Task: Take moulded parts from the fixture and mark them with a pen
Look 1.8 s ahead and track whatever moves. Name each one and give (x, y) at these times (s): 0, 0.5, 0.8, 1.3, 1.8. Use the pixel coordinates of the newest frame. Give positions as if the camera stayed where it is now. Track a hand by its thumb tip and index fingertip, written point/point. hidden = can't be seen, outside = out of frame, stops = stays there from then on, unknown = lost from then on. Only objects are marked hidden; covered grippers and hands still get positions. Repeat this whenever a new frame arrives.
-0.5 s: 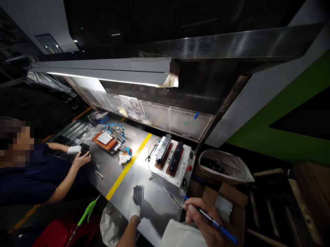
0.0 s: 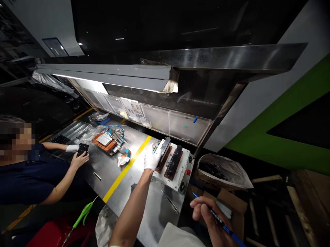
blue pen: (219, 220) (246, 225) (235, 203) (236, 199) (236, 204)
black rectangular moulded part: (163, 150) (168, 169) (173, 192) (197, 225) (203, 234)
right hand: (204, 205)/(195, 204) (228, 208)/(216, 206) (218, 197)/(209, 195) (222, 191)/(212, 191) (221, 195)/(211, 194)

